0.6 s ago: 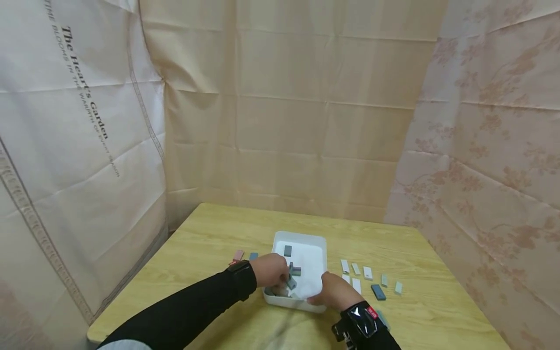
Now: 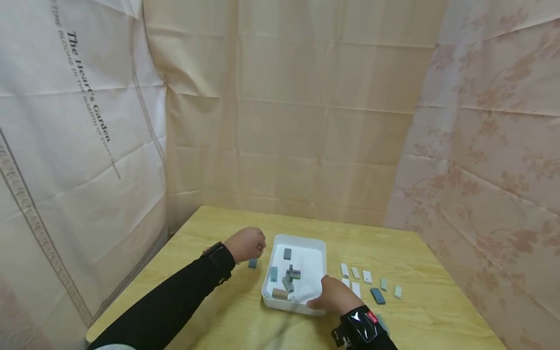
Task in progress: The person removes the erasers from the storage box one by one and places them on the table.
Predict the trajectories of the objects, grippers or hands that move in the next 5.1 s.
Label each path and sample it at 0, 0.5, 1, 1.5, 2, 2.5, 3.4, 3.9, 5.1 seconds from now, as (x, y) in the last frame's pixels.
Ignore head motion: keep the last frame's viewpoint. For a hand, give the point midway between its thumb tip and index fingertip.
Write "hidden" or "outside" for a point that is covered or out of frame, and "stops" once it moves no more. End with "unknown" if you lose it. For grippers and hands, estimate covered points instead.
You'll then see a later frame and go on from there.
left hand: (262, 251) (224, 255) (233, 257) (277, 267) (280, 271) (253, 267) (284, 284) (292, 296) unknown

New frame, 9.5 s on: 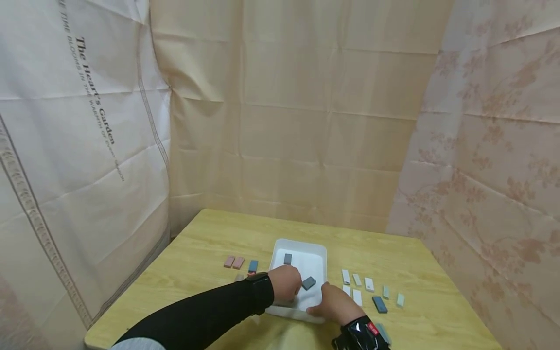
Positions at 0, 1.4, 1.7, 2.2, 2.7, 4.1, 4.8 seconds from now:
left hand: (292, 295) (246, 272) (231, 273) (229, 283) (242, 273) (287, 282) (254, 265)

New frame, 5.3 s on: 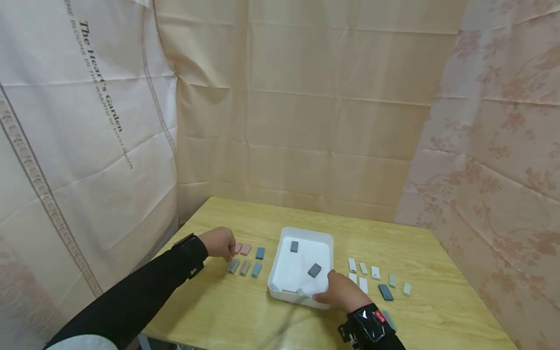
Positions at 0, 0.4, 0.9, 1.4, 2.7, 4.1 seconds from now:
gray-beige eraser: (289, 291) (289, 291) (289, 291) hidden (263, 231) hidden
left hand: (232, 260) (226, 266) (235, 262) (295, 292) (268, 237) unknown

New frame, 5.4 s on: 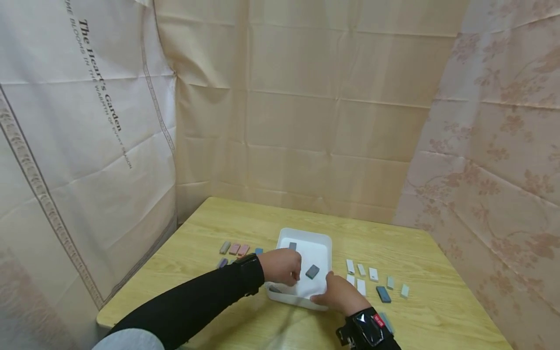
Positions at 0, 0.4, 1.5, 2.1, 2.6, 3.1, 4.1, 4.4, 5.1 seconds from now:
left hand: (294, 280) (232, 245) unknown
right hand: (318, 290) (319, 291) (320, 290) (330, 280) (318, 292) (306, 303) stops

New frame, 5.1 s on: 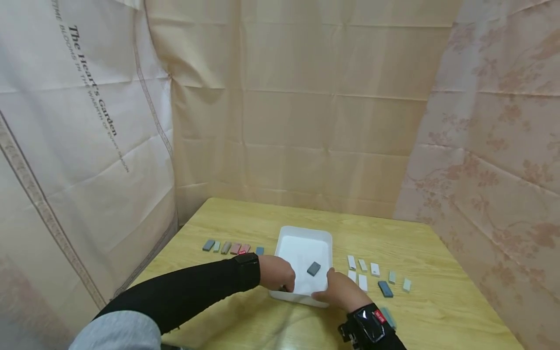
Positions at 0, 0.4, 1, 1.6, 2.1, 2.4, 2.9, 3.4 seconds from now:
light blue eraser: hidden hidden (285, 268) (207, 258) (210, 261) stops
dark gray eraser: (313, 268) (313, 268) (313, 268) (313, 268) (313, 268) (313, 268) (313, 283) hidden
left hand: (284, 288) (291, 289) (289, 273) (215, 255) (243, 248) (309, 284) (314, 292) (307, 285)

